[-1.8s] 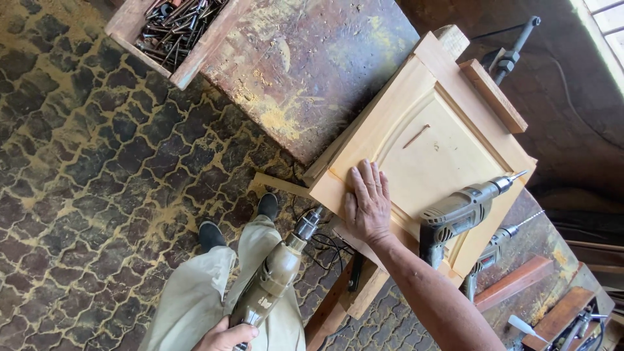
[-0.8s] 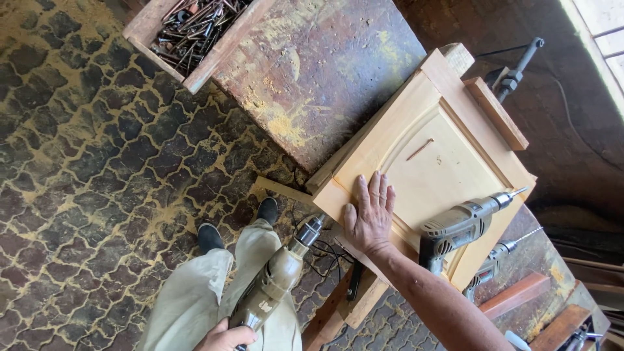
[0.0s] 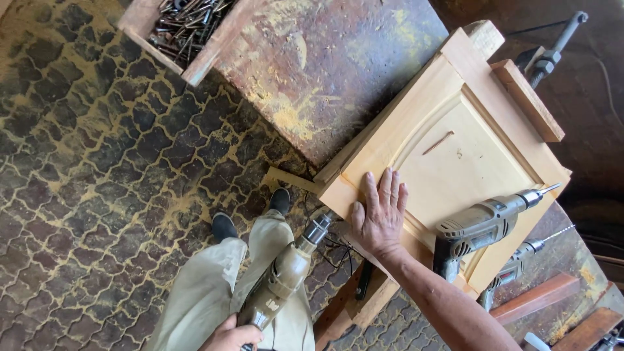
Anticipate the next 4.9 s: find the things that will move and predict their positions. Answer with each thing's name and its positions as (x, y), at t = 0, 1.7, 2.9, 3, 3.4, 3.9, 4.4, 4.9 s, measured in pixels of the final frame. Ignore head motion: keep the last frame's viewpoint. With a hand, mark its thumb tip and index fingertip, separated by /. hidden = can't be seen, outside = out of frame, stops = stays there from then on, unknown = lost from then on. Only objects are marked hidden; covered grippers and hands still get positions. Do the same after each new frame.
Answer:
left hand: (255, 333)/(256, 328) (230, 327)/(242, 321) (248, 338)/(255, 324) (248, 339)/(254, 324) (249, 335)/(254, 327) (252, 334)/(259, 325) (251, 333)/(258, 324) (249, 328)/(253, 315)
right hand: (358, 204)/(372, 173) (322, 146)/(343, 157) (324, 143)/(340, 157) stops

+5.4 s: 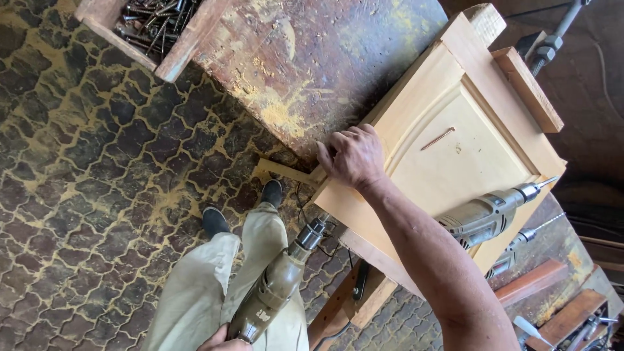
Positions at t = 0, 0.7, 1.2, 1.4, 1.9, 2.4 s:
olive-grey electric drill with short bit: (270, 291) (276, 282) (275, 283) (274, 283) (277, 280) (274, 278)
left hand: (240, 344)/(245, 327) (244, 330)/(248, 319) unknown

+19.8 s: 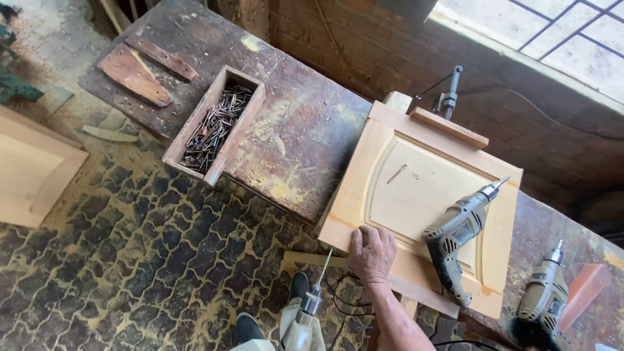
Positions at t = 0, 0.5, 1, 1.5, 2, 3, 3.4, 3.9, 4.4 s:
grey electric drill with black grip and medium bit: (456, 226) (456, 226) (456, 226) (456, 226) (454, 239) outside outside outside (198, 326)
grey electric drill with long twist bit: hidden hidden (252, 212) (265, 151) (269, 142) stops
right hand: (356, 231)/(362, 228) (359, 236)/(363, 233) (361, 243)/(364, 241) (425, 229)/(439, 223) (458, 221)/(468, 227) outside outside outside outside

